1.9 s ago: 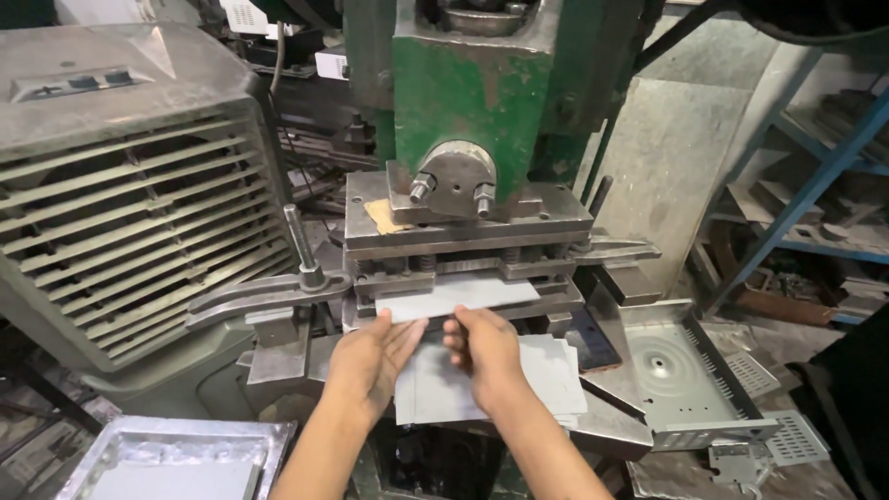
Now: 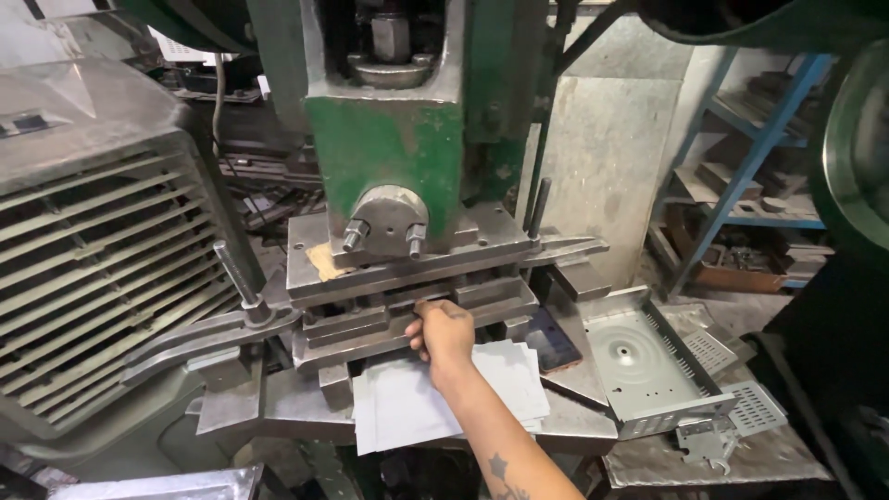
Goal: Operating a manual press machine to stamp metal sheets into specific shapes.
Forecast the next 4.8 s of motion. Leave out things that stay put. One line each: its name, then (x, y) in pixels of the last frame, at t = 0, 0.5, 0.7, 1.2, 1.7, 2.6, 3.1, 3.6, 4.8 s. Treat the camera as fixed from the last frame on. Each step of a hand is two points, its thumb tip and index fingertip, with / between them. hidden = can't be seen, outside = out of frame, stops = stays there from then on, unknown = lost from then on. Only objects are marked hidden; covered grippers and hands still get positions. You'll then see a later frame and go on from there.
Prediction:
grey rectangular metal sheet: (433, 296) (425, 334) (428, 411) (428, 411) (428, 411) (428, 411) (428, 411) hidden hidden
grey rectangular metal sheet: hidden hidden hidden (395, 319) (423, 293) (422, 295) (430, 316) (451, 378) (438, 387)
grey rectangular metal sheet: hidden hidden hidden hidden hidden hidden hidden outside (418, 292)
right hand: (421, 308)/(416, 311) (430, 364)/(426, 372) (451, 446)/(441, 465) (433, 337)/(423, 336) (415, 307)/(401, 308) (429, 299)/(416, 307) (432, 339)/(424, 338) (458, 410)/(439, 431) (417, 304)/(408, 301)

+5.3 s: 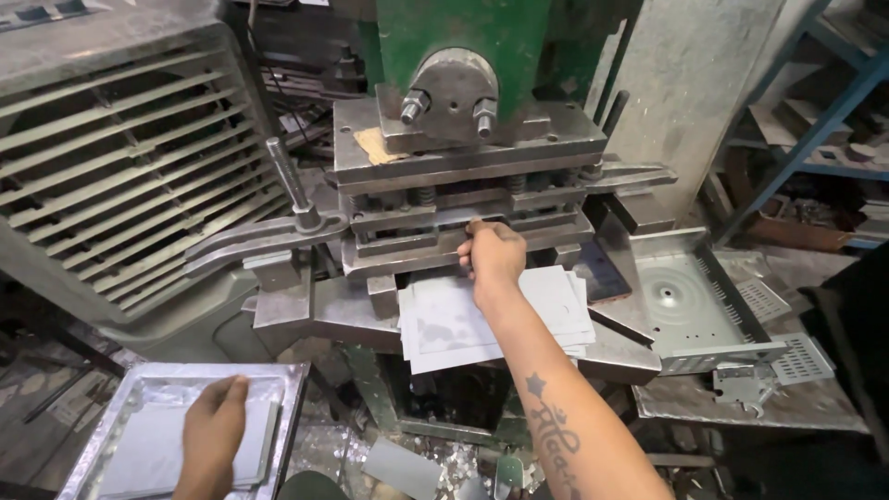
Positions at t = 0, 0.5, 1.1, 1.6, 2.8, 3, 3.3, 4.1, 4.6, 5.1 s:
grey rectangular metal sheet: (469, 215) (472, 220) (491, 295) (483, 325) stops
grey rectangular metal sheet: (174, 447) (194, 445) (193, 345) (470, 245) (481, 217) (482, 215) (476, 210) (470, 221) (466, 227) (464, 227)
left hand: (242, 384)/(238, 390) (271, 458)/(236, 452) (67, 409)/(95, 388) (382, 259)/(393, 260) unknown
right hand: (480, 221)/(467, 229) (478, 225)/(467, 225) (493, 334)/(488, 339) (475, 270)/(464, 279) (486, 223)/(474, 226) (488, 225)/(479, 235) (484, 222)/(470, 230) (474, 232)/(465, 239) stops

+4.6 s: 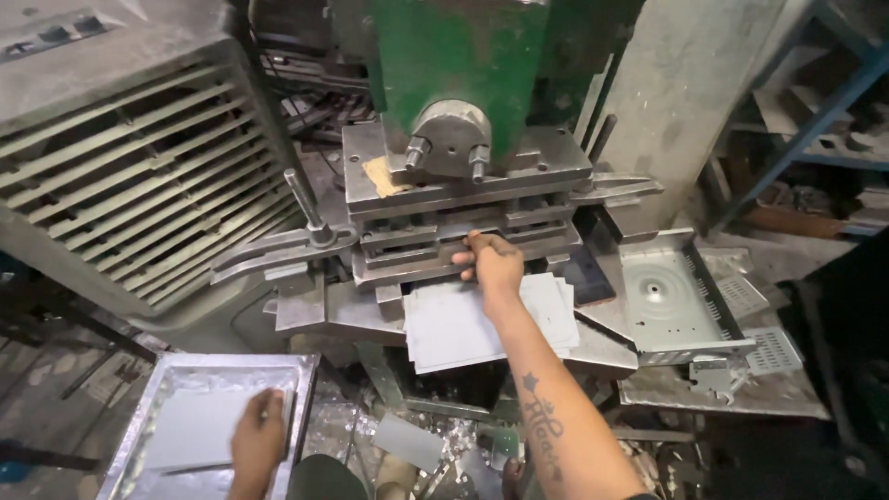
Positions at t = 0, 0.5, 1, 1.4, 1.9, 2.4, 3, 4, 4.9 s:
grey rectangular metal sheet: (469, 226) (464, 226) (467, 230) (465, 240) (470, 245) (483, 326) stops
grey rectangular metal sheet: (208, 428) (208, 428) (208, 428) (208, 428) (213, 428) (249, 362) (455, 256) (474, 238) (463, 269)
grey rectangular metal sheet: hidden hidden hidden hidden hidden (229, 421) (229, 421) (229, 421) (157, 420)
left hand: (282, 419)/(263, 420) (302, 420)/(260, 392) (298, 430)/(262, 402) (297, 434)/(261, 407) (254, 450)/(236, 421) (165, 395)/(176, 386) (387, 279)/(407, 283) (296, 440)/(258, 422) (78, 452)/(94, 452)
right hand: (477, 232)/(465, 240) (478, 234)/(469, 240) (477, 234)/(468, 242) (474, 233)/(466, 240) (485, 241)/(473, 242) (496, 358)/(486, 368) (467, 250)/(463, 253) (485, 235)/(473, 242) (473, 271)/(466, 265)

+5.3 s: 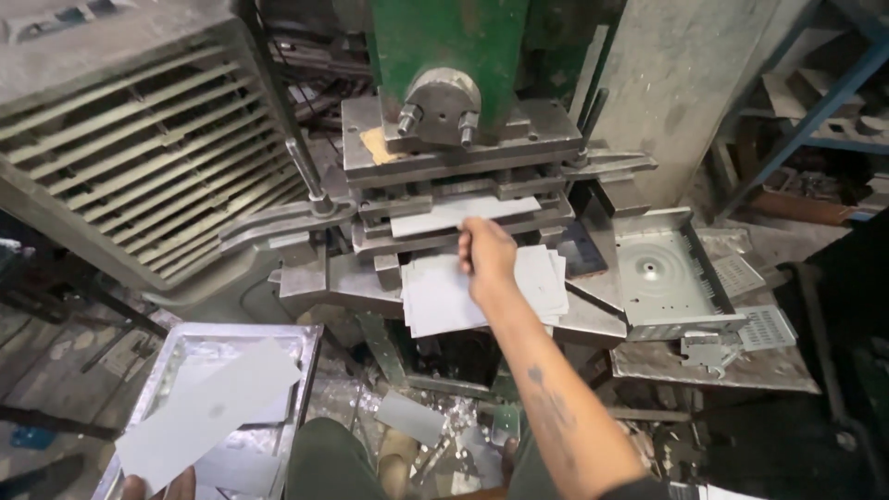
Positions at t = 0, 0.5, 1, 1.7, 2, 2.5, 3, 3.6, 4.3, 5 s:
grey rectangular metal sheet: (463, 214) (481, 285) (481, 285) (481, 285) (481, 285) (481, 285) (481, 285) (481, 285) hidden hidden
grey rectangular metal sheet: (211, 411) (372, 294) (460, 212) (475, 199) (471, 198) (466, 203) (467, 213) (447, 208) (477, 284) (472, 288)
grey rectangular metal sheet: (250, 396) (250, 396) (250, 396) (250, 396) (250, 396) (250, 396) (205, 399) (203, 409) (298, 299) (347, 324)
left hand: (145, 448)/(155, 426) (277, 325)/(297, 333) (392, 243)/(410, 248) (255, 364)/(260, 358) (281, 400)/(237, 390) (275, 440)/(266, 409) (219, 432)/(211, 419) (136, 452)/(144, 454) (240, 348)/(250, 348) (285, 390)/(291, 384)
right hand: (466, 223)/(462, 235) (483, 316)/(476, 330) (464, 219)/(462, 221) (468, 210)/(463, 209) (461, 210)/(453, 211) (456, 211)/(447, 218) (461, 222)/(454, 222) (456, 213)/(449, 215) (462, 327)/(451, 328) (453, 348)/(442, 345)

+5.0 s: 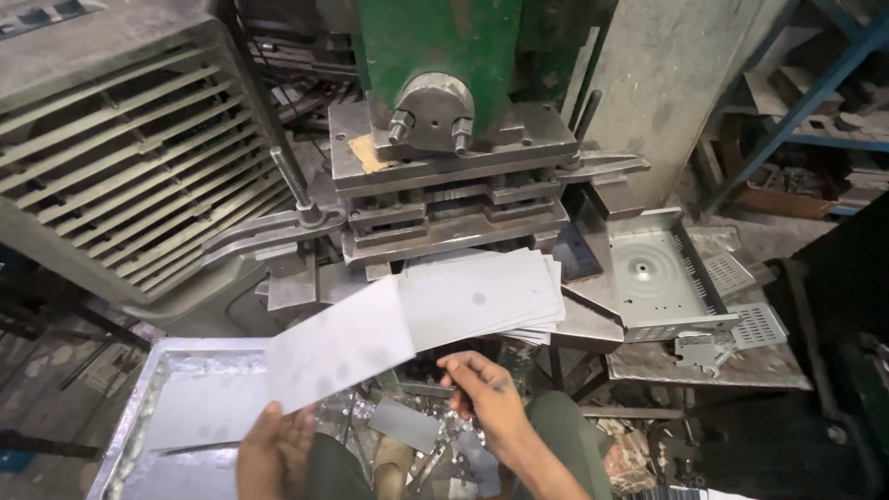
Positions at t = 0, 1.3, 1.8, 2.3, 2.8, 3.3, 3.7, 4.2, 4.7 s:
grey rectangular metal sheet: (340, 346) (468, 211) (465, 214) (460, 208) (476, 304) stops
grey rectangular metal sheet: (208, 408) (208, 408) (208, 408) (195, 415) (248, 352) (457, 238) (463, 214) stops
left hand: (275, 411)/(281, 404) (258, 373)/(250, 375) (294, 431)/(264, 409) (218, 437)/(214, 434) (169, 400)/(176, 389) (381, 244)/(400, 252) (311, 328)/(323, 325) (253, 391)/(225, 398) (296, 432)/(266, 409)
right hand: (451, 365)/(439, 361) (476, 216)/(463, 224) (473, 215)/(460, 223) (471, 215)/(463, 216) (490, 329)/(482, 352) (463, 250)/(457, 257) (451, 221)/(453, 223) (461, 220)/(457, 226) (465, 218)/(456, 225)

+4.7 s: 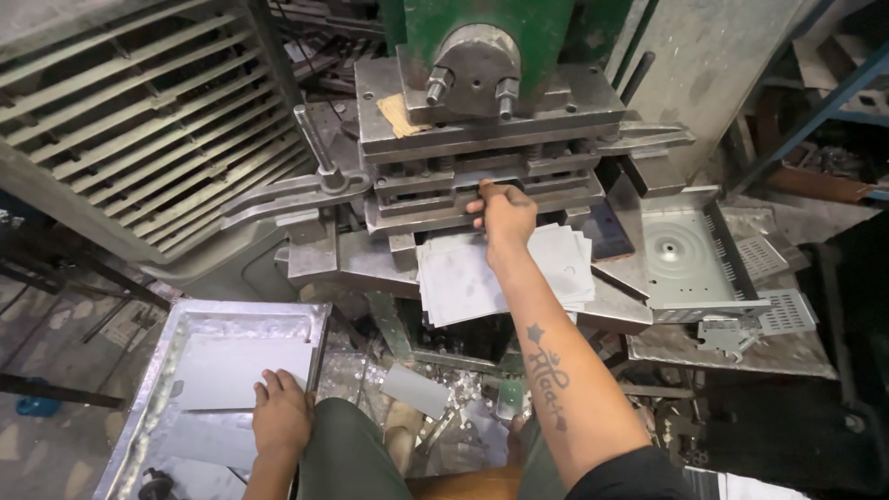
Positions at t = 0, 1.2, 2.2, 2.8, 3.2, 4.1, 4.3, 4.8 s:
grey rectangular metal sheet: (489, 176) (510, 265) (492, 273) (492, 273) (492, 273) hidden hidden hidden
grey rectangular metal sheet: (243, 374) (368, 273) (483, 172) (492, 179) (495, 178) (513, 265) (506, 277) (514, 273)
left hand: (310, 396)/(279, 373) (277, 304)/(285, 295) (331, 379)/(340, 373) (327, 386)/(338, 376) (329, 386)/(340, 378) (511, 269)/(491, 238) (512, 243)/(481, 245) (514, 234)/(479, 246)
right hand: (490, 183)/(480, 190) (504, 299)/(498, 316) (490, 181)/(480, 183) (495, 181)/(483, 189) (498, 183)/(487, 182) (498, 335)/(483, 356) (509, 361)/(488, 371) (518, 304)/(483, 303)

